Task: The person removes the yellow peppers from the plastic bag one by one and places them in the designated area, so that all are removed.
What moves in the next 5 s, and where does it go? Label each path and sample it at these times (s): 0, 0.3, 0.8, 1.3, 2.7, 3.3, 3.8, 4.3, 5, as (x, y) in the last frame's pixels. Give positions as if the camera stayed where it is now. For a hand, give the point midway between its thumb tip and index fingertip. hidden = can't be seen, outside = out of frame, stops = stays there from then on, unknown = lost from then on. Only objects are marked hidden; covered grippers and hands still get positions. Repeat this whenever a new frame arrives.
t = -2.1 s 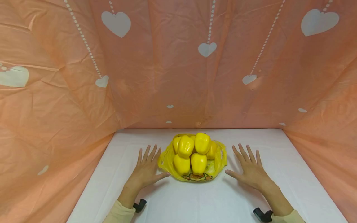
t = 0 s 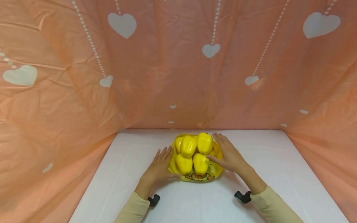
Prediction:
yellow bell pepper: (205, 143) (205, 143) (205, 143) (205, 143) (209, 142) (217, 141) (224, 141) (229, 140) (233, 142)
right hand: (208, 146) (207, 144) (205, 144) (205, 144) (209, 143) (217, 143) (224, 142) (230, 142) (234, 143)

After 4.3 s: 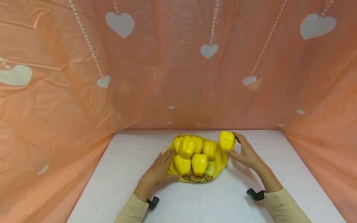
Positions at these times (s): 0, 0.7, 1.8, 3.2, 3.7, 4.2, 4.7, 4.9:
yellow bell pepper: (227, 141) (231, 142) (233, 146) (236, 147) stops
right hand: (228, 143) (232, 144) (233, 147) (236, 145) (231, 144) (220, 149) (212, 155) (209, 157)

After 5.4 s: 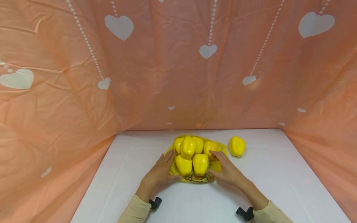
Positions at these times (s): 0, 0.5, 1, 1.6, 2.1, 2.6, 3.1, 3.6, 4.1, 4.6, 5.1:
yellow bell pepper: (200, 164) (200, 164) (200, 165) (200, 164) (201, 165) (203, 164) (206, 162) (209, 160) (212, 158) (218, 155) (224, 150)
right hand: (206, 162) (203, 163) (201, 164) (200, 165) (201, 166) (203, 164) (207, 162) (209, 161) (212, 159) (219, 156) (225, 152)

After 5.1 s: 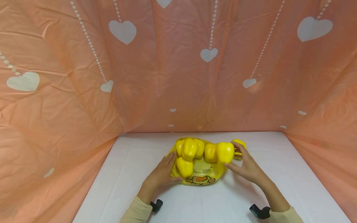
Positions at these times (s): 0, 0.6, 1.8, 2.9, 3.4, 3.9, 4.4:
yellow bell pepper: (225, 152) (234, 148) (250, 143) (255, 147) (254, 149) stops
right hand: (226, 154) (235, 150) (252, 145) (256, 148) (256, 150) stops

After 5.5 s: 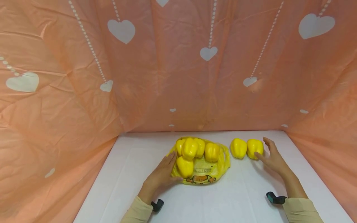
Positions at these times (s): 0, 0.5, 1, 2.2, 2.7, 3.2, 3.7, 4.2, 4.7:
right hand: (257, 145) (250, 142) (235, 144) (207, 150) (198, 150) (193, 149) (191, 149) stops

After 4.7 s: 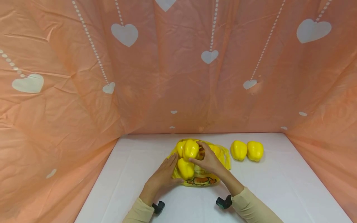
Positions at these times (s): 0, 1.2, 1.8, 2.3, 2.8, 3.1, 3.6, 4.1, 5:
yellow bell pepper: (191, 150) (203, 146) (215, 149) (224, 149) (234, 147) (239, 146) (248, 144) (256, 143) (267, 142)
right hand: (190, 150) (203, 147) (215, 149) (225, 150) (235, 149) (240, 148) (248, 146) (257, 144) (268, 142)

